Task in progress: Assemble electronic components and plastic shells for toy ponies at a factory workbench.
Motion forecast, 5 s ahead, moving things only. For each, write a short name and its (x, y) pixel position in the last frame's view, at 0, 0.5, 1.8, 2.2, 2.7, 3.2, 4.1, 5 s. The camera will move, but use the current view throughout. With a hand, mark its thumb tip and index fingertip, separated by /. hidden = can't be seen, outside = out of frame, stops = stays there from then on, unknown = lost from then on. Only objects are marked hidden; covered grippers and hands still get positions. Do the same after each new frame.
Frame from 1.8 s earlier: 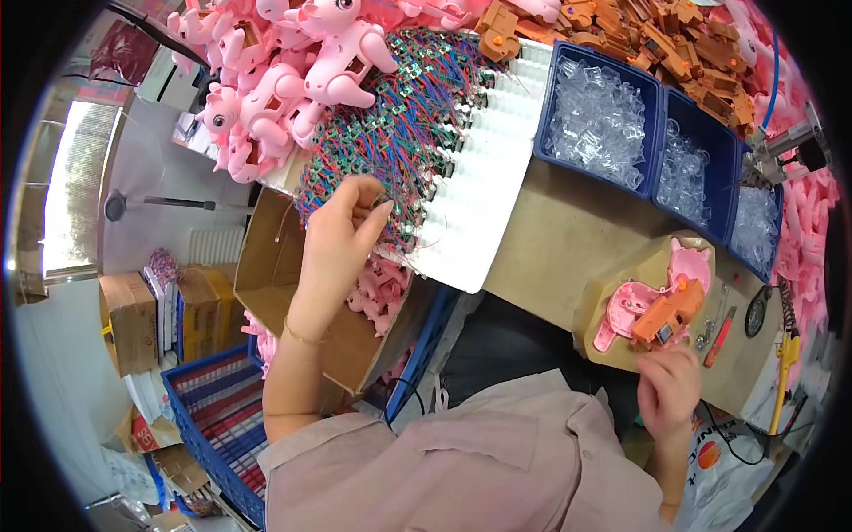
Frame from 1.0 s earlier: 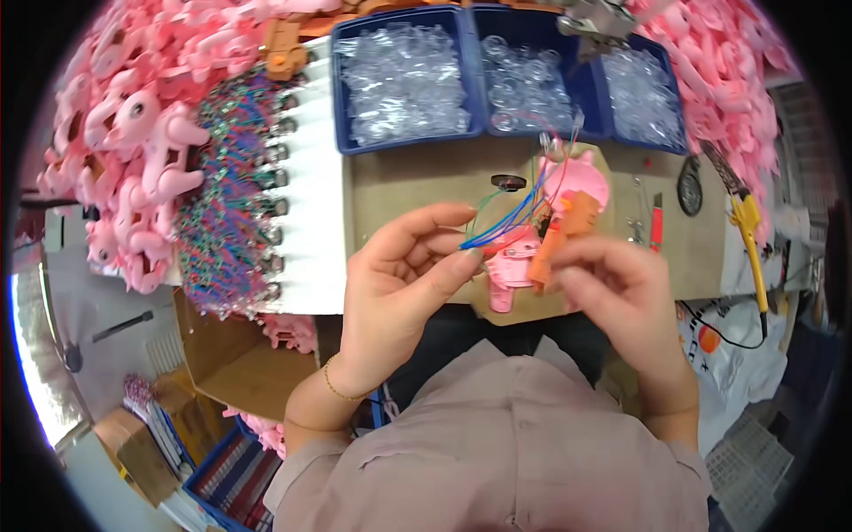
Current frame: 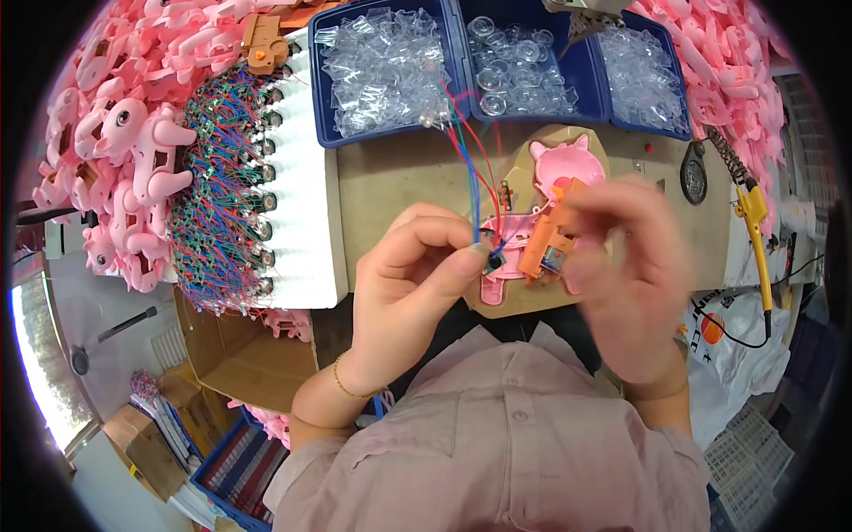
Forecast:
colored wire harness with speaker and LEDs: (482, 206) (465, 223) hidden hidden (465, 249) (461, 253) stops
yellow soldering gun: (752, 207) (752, 207) (752, 207) (752, 207) (760, 280) (718, 285) (607, 356) (604, 352)
left hand: (468, 254)/(469, 245) (466, 278)/(467, 252) (394, 315)/(378, 322) (501, 246)/(503, 228) (508, 294)/(516, 294) (509, 302)/(519, 304) (517, 287)/(512, 284) (516, 287)/(512, 282)
right hand: (559, 236)/(564, 179) (558, 260)/(538, 224) (440, 281)/(424, 259) (736, 252)/(746, 242) (759, 302)/(777, 281) (724, 326)/(744, 278) (591, 395)/(628, 376) (599, 391)/(620, 351)

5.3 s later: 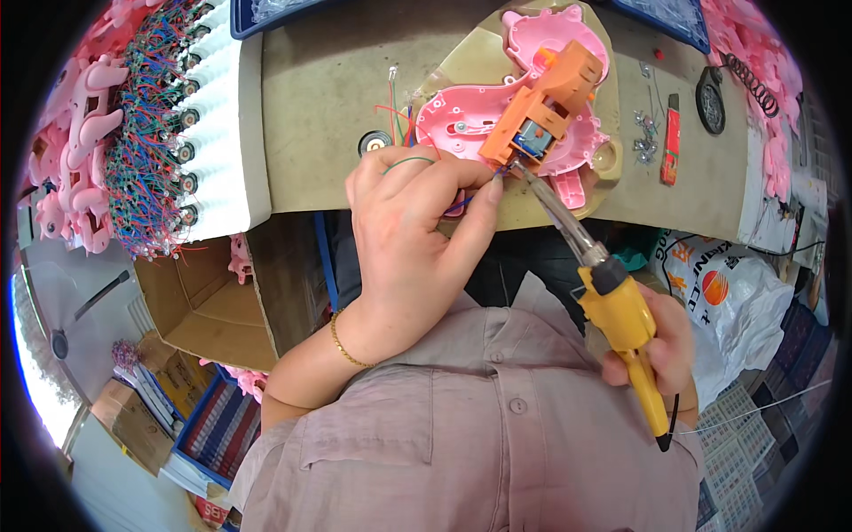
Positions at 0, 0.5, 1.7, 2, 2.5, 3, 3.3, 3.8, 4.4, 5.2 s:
colored wire harness with speaker and LEDs: (401, 140) (404, 138) (457, 195) (459, 195) (460, 198) (410, 177) (423, 188) (449, 198) (473, 206) (474, 202)
yellow soldering gun: (618, 310) (611, 301) (667, 287) (664, 283) (661, 289) (691, 262) (719, 268) (713, 280) (683, 297) (646, 300)
left hand: (489, 193)/(483, 186) (489, 191)/(483, 184) (498, 176)/(491, 174) (497, 178)/(492, 173) (494, 179)/(492, 171) (380, 144)/(364, 79) (430, 130)/(442, 103) (498, 205)/(496, 189) (508, 182)/(503, 182) (510, 178)/(504, 182)
right hand: (599, 351)/(630, 287) (595, 340)/(625, 285) (636, 375)/(710, 307) (632, 367)/(703, 291) (631, 359)/(693, 284) (656, 368)/(735, 299) (683, 370)/(744, 294) (671, 371)/(743, 301) (644, 385)/(725, 318) (618, 354)/(682, 308)

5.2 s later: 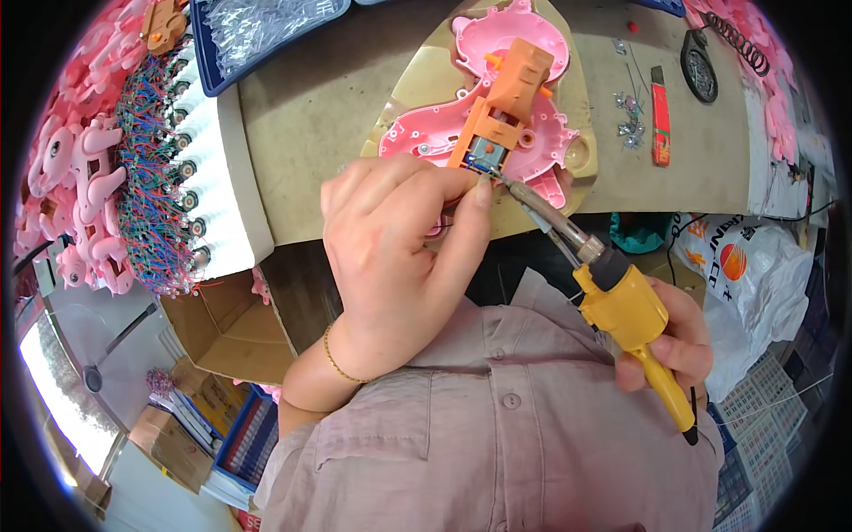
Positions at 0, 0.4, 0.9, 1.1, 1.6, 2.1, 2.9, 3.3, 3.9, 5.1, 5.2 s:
colored wire harness with speaker and LEDs: (441, 223) (435, 226) (403, 219) (403, 219) (429, 219) (457, 220) (431, 196) (431, 196) (423, 164) (435, 151) (449, 147)
orange plastic motor gearbox: (502, 110) (502, 110) (502, 110) (502, 110) (503, 79) (478, 132) (459, 114) stops
yellow soldering gun: (622, 306) (647, 296) (707, 257) (738, 241) (746, 211) (726, 182) (720, 208) (692, 250) (659, 255) (670, 250) (698, 252)
left hand: (475, 194)/(467, 199) (475, 195)/(465, 199) (363, 175)/(368, 135) (342, 141)/(307, 79) (507, 109)/(532, 87) (469, 157)/(474, 130) (481, 160)/(481, 143) (484, 161)/(472, 157) (481, 164)/(461, 165) (490, 150)/(468, 154) (495, 155)/(472, 159)
right hand: (612, 354)/(669, 307) (639, 379)/(705, 291) (678, 340)/(741, 269) (702, 300)/(748, 247) (737, 260)/(758, 224) (717, 264)/(750, 203) (704, 292)/(746, 227) (669, 350)/(747, 271) (657, 349)/(668, 243) (644, 340)/(704, 283) (657, 338)/(712, 280)

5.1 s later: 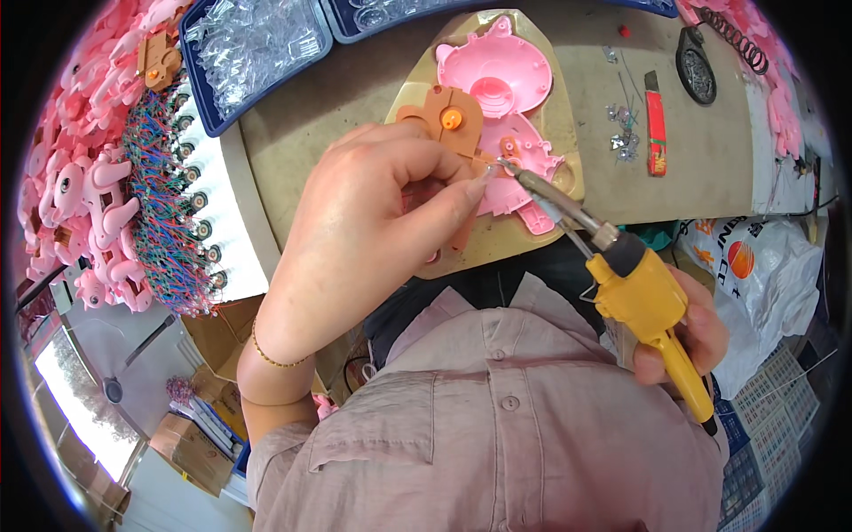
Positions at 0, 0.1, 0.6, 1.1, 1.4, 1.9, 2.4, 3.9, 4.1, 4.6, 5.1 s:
colored wire harness with speaker and LEDs: (415, 199) (427, 194) (393, 206) (356, 219) (334, 227) (396, 163) (396, 164) (384, 176) (392, 179) (376, 157) (415, 146)
orange plastic motor gearbox: (450, 144) (450, 144) (450, 144) (421, 182) (409, 150) (521, 205) (491, 204) (445, 240) (445, 240) (485, 199) (474, 267)
yellow soldering gun: (639, 293) (668, 295) hidden (782, 117) stops
left hand: (468, 195)/(449, 197) (472, 199)/(453, 201) (449, 202)/(430, 215) (432, 225)/(415, 221) (311, 194)/(298, 188) (394, 206)/(403, 184) (389, 213)/(389, 190) (399, 246)/(389, 211) (397, 255)/(390, 210) (366, 187)/(352, 157) (418, 132)/(421, 129)

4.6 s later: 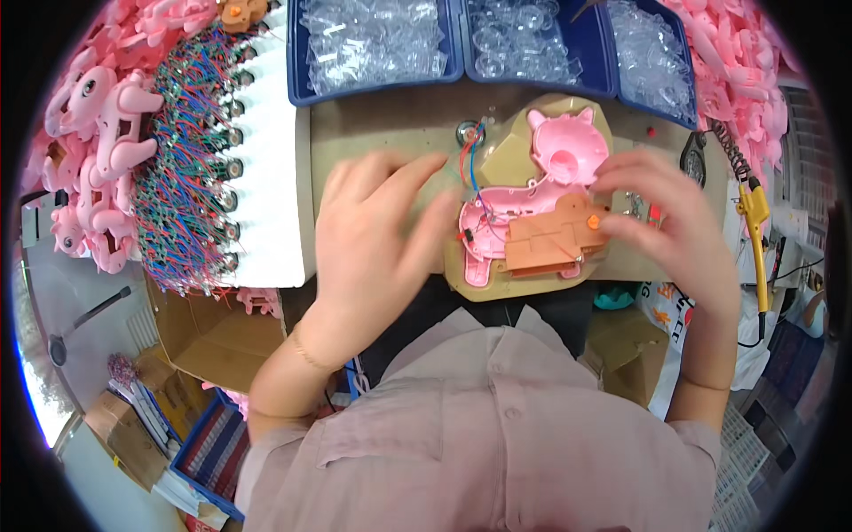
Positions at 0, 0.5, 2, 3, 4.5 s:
colored wire harness with speaker and LEDs: (473, 180) (524, 183) (505, 180) (518, 168) (485, 169)
orange plastic motor gearbox: (554, 237) (525, 290) (521, 284) (521, 284) (529, 234)
left hand: (456, 203)/(448, 173) (529, 173)/(524, 169) (508, 187)/(510, 153) (519, 182)/(516, 142) (454, 274)/(474, 240)
right hand: (605, 221)/(604, 192) (563, 322)/(568, 310) (552, 222)/(553, 210) (538, 216)/(535, 206) (574, 254)/(531, 207)

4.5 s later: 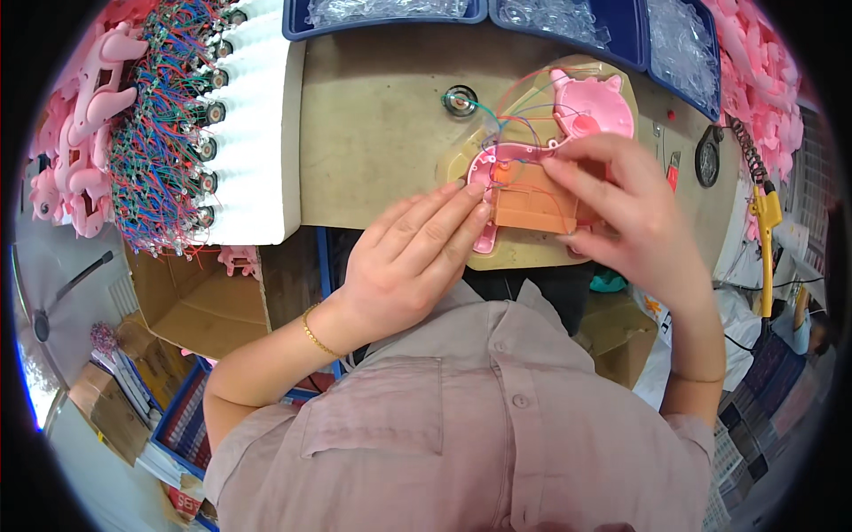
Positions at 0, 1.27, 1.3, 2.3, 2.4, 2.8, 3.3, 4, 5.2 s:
colored wire harness with speaker and LEDs: (495, 128) (495, 128) (495, 128) (548, 161) (547, 150) (550, 149) (554, 150) (559, 153) (560, 170)
orange plastic motor gearbox: (543, 199) (570, 185) (571, 187) (551, 194) stops
left hand: (454, 237)/(481, 200) (546, 215)/(568, 174) (546, 214)/(567, 174) (523, 187)/(554, 162) (529, 175)/(549, 154) (528, 168)/(527, 148) (535, 160)/(522, 154) (537, 157)/(522, 153) (526, 221)/(549, 198)
right hand: (588, 228)/(549, 169) (594, 212)/(605, 167) (597, 210)/(605, 165) (516, 80)/(517, 61) (520, 85)/(522, 67) (590, 139)/(590, 112) (596, 129)/(602, 119) (612, 174)/(618, 161) (619, 237)/(613, 244)

